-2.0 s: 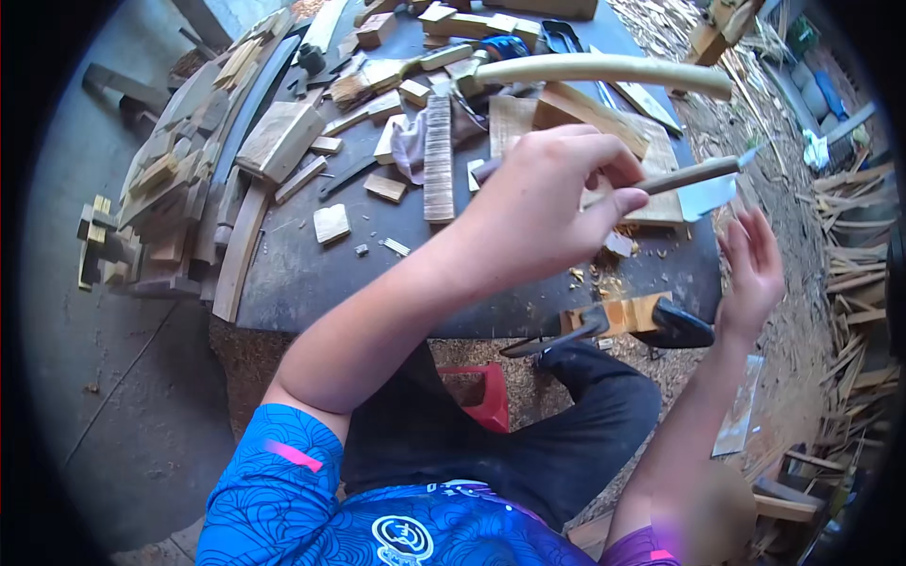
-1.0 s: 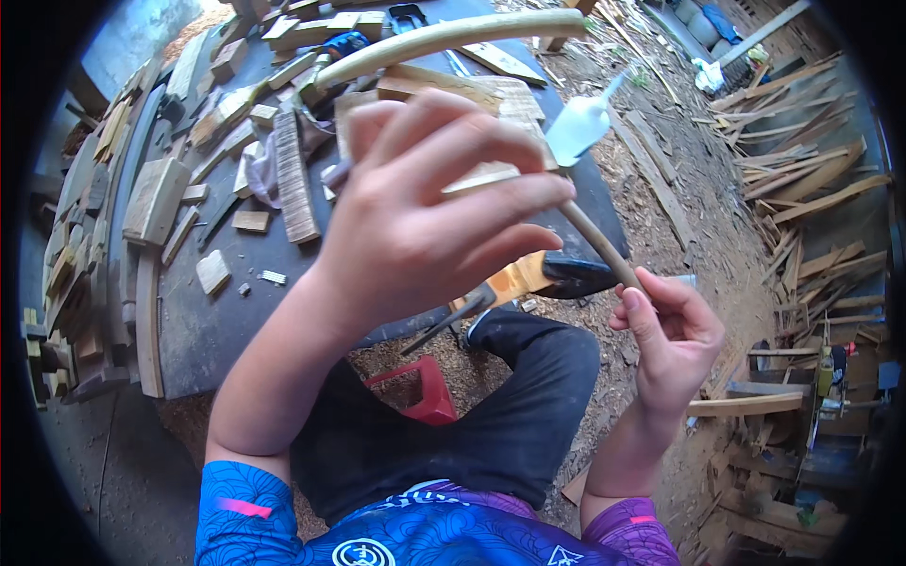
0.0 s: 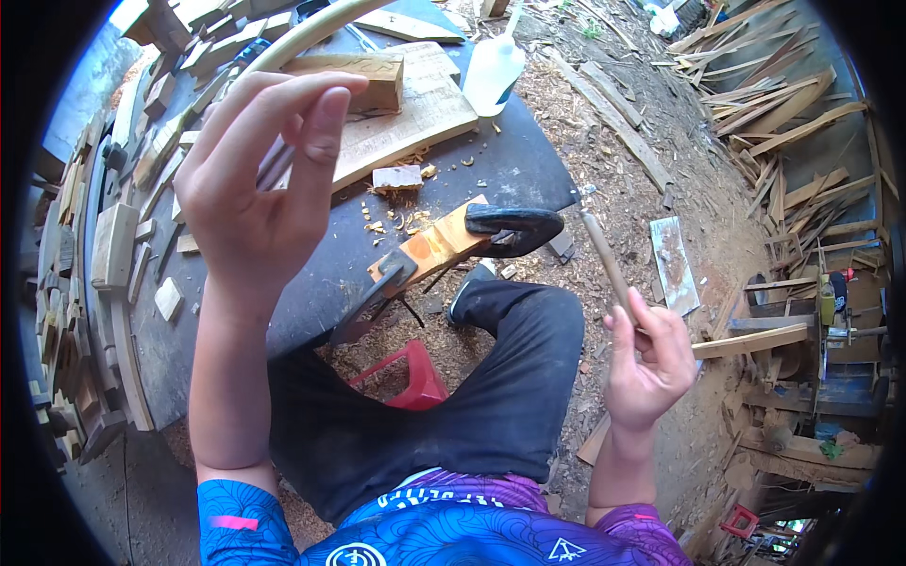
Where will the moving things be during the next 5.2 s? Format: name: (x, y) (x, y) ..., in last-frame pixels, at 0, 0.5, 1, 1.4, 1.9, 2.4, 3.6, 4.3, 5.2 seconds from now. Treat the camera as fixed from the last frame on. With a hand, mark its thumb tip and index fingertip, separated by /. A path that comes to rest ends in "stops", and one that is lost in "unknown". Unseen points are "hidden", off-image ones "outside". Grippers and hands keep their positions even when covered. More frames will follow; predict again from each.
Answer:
wooden-handled carving gouge: (609, 262) (611, 265) (529, 270) (410, 217) (422, 213) (417, 247) (447, 271) (465, 236) (430, 230)
curled maroon sandpaper: (275, 163) (275, 163) (308, 147) (374, 249) (409, 244) (390, 246) (419, 251) (335, 192) (442, 264)
left hand: (347, 96)/(354, 87) (175, 212)/(174, 238) (317, 160)/(305, 140) (375, 267)/(409, 243) (411, 301)/(424, 251) (389, 293)/(397, 253) (400, 314)/(412, 258) (313, 230)/(319, 205) (398, 307)/(407, 270)
right hand: (620, 311)/(632, 290) (627, 308)/(624, 288) (527, 341)/(528, 293) (436, 296)/(453, 260) (459, 292)/(461, 260) (466, 322)/(453, 288) (485, 340)/(473, 341) (490, 324)/(502, 302) (452, 318)/(483, 322)

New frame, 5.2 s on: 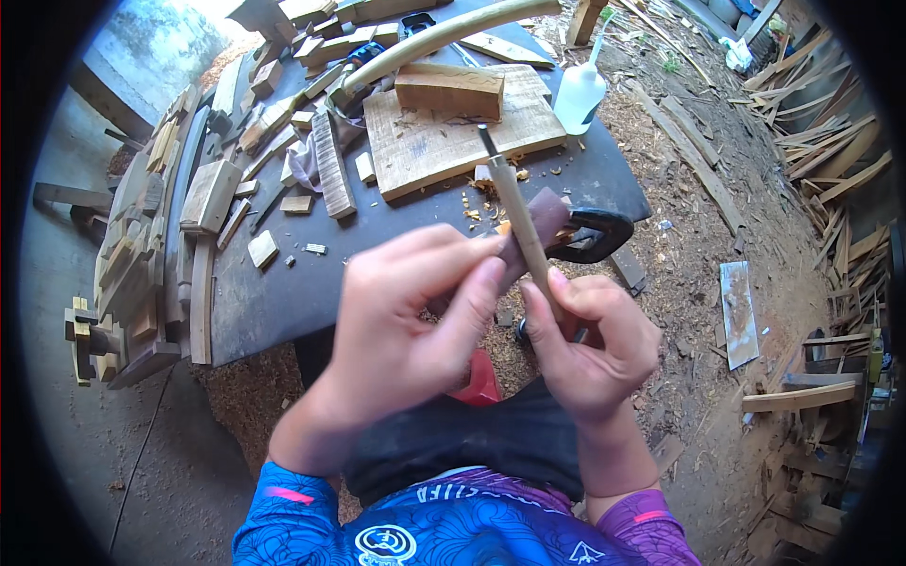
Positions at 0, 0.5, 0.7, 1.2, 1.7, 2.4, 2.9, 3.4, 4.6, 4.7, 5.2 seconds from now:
wooden-handled carving gouge: (518, 215) (550, 239) (582, 206) (544, 217) (516, 238) (443, 399) (463, 409) (500, 383) (631, 336) stops
curled maroon sandpaper: (527, 238) (413, 132) (426, 133) (428, 159) (428, 159) (428, 159) (428, 159) (428, 159) hidden hidden hidden
small carved wooden block: (486, 175) (486, 175) (486, 175) (486, 175) (486, 175) (486, 175) (486, 175) (486, 175) (501, 176) (531, 206) (577, 275)
left hand: (487, 267)/(497, 242) (394, 145)/(397, 135) (410, 149)/(405, 123) (529, 263)/(532, 238) (519, 288)/(521, 261) (479, 442)/(476, 395) (494, 437)/(496, 387) (498, 409)/(503, 375) (483, 176)/(500, 158) (494, 204)/(521, 184) (515, 257)/(552, 245)
right hand: (527, 294)/(553, 297) (561, 305)/(584, 299) (604, 274)/(596, 276) (584, 293)/(579, 293) (553, 327)/(572, 315) (492, 438)/(461, 416) (461, 431)/(473, 403) (477, 430)/(469, 392) (621, 342)/(619, 333) stops

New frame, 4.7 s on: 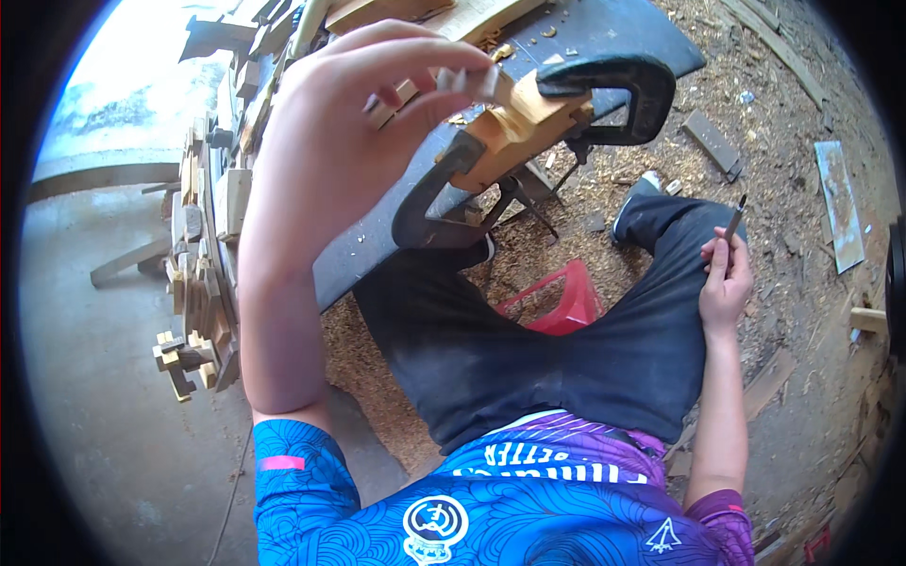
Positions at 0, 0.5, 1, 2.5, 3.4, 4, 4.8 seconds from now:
small carved wooden block: (474, 82) (537, 154) (477, 94) (464, 95) (456, 99) (454, 99) (439, 96)
left hand: (460, 98)/(484, 60) (502, 157)/(546, 125) (477, 110)/(475, 52) (455, 56)/(460, 70) (449, 62)/(458, 71) (447, 59)/(460, 70) (419, 114)/(414, 77)

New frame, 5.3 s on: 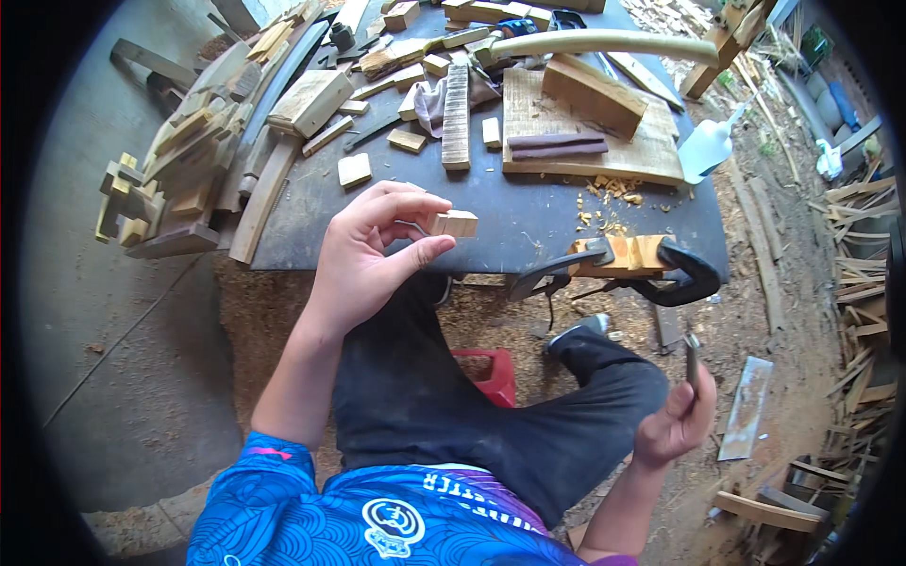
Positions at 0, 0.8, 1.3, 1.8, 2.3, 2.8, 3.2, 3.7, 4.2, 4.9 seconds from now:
wooden-handled carving gouge: (692, 368) (561, 199) stops
curled maroon sandpaper: (558, 146) (559, 150) (634, 209) (645, 293) (635, 339) (674, 306) (633, 252) (636, 257) (652, 269) (639, 234)
small carved wooden block: (453, 224) (451, 226) (562, 282) hidden hidden hidden (606, 329) hidden hidden (615, 304)
left hand: (447, 244)/(446, 207) (445, 249)/(438, 218) (548, 302)/(558, 253) (571, 340)/(586, 314) (566, 394)/(584, 383) (586, 382)/(611, 361) (579, 360)/(598, 329) (590, 305)/(600, 287) (599, 290)/(631, 276) (597, 311)/(621, 277)
right hand: (686, 384)/(692, 360) (578, 154)/(564, 134) (654, 221)/(652, 193) (665, 286)/(661, 258) (666, 323)/(662, 299) (684, 320)/(699, 306) (638, 272)/(643, 258) (642, 275)/(660, 273) (664, 280)/(664, 258) (622, 298)/(636, 261)

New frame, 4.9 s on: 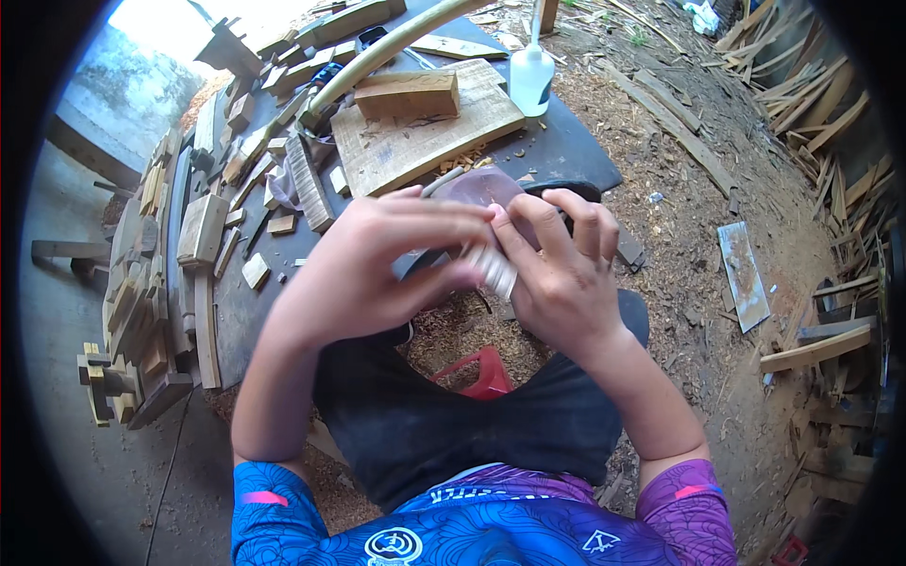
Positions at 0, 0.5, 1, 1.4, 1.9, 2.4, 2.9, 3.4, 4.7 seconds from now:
wooden-handled carving gouge: (409, 203) (409, 203) (409, 203) (409, 203) (409, 203) (409, 203) (409, 203) (409, 203) (451, 203)
curled maroon sandpaper: (478, 195) (485, 205) (464, 209) (455, 202) (461, 200) (475, 211) (230, 260) (208, 284) (208, 284)
small carved wooden block: (491, 269) (498, 226) (502, 202) (523, 208) (509, 175) (589, 284) (520, 320) hidden (361, 267)
left hand: (475, 285)/(484, 242) (487, 244)/(482, 213) (491, 256)/(452, 169) (499, 269)/(465, 196) (502, 260)/(470, 188) (480, 248)/(477, 223) (234, 262)/(213, 249) (430, 401)/(415, 335) (367, 287)/(354, 254)
right hand: (514, 255)/(507, 216) (513, 241)/(508, 220) (514, 222)/(502, 207) (534, 233)/(529, 222) (522, 207)/(514, 196) (589, 305)/(602, 272) (536, 338)/(535, 303) (463, 343)/(454, 300) (456, 230)/(473, 191)

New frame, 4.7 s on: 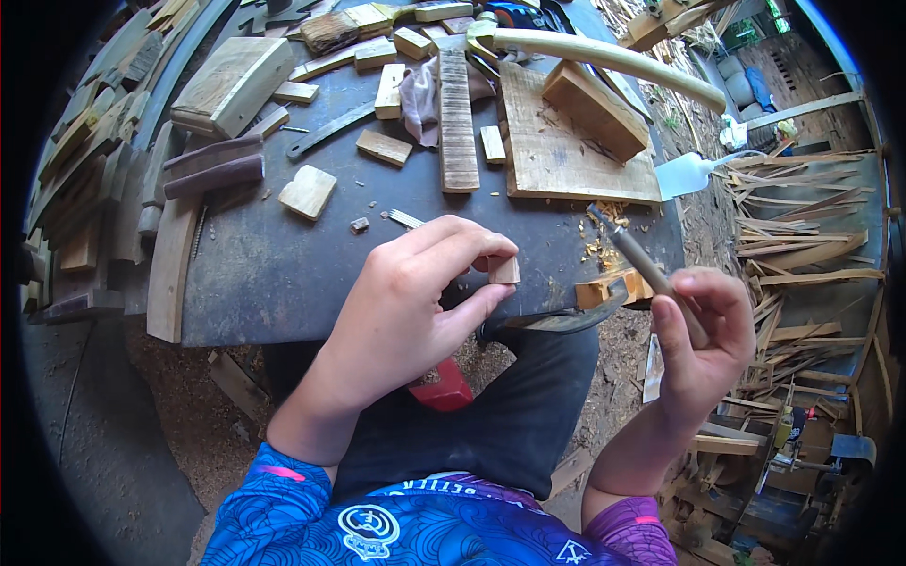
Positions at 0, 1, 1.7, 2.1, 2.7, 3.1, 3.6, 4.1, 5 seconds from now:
left hand: (495, 292)/(509, 252) (552, 325)/(568, 290) (578, 334)/(548, 315) (572, 357)/(552, 321) (546, 339)/(548, 318) (544, 335)/(554, 311) (564, 342)/(555, 320) (563, 329)/(553, 320) (548, 332)/(537, 326)
right hand: (652, 305)/(682, 286) (571, 330)/(555, 325) (521, 288)/(501, 276) (528, 294)/(515, 280) (516, 318)/(513, 305) (533, 271)/(507, 259) (402, 196)/(370, 200) (369, 208)/(339, 217) (445, 235)/(415, 235)

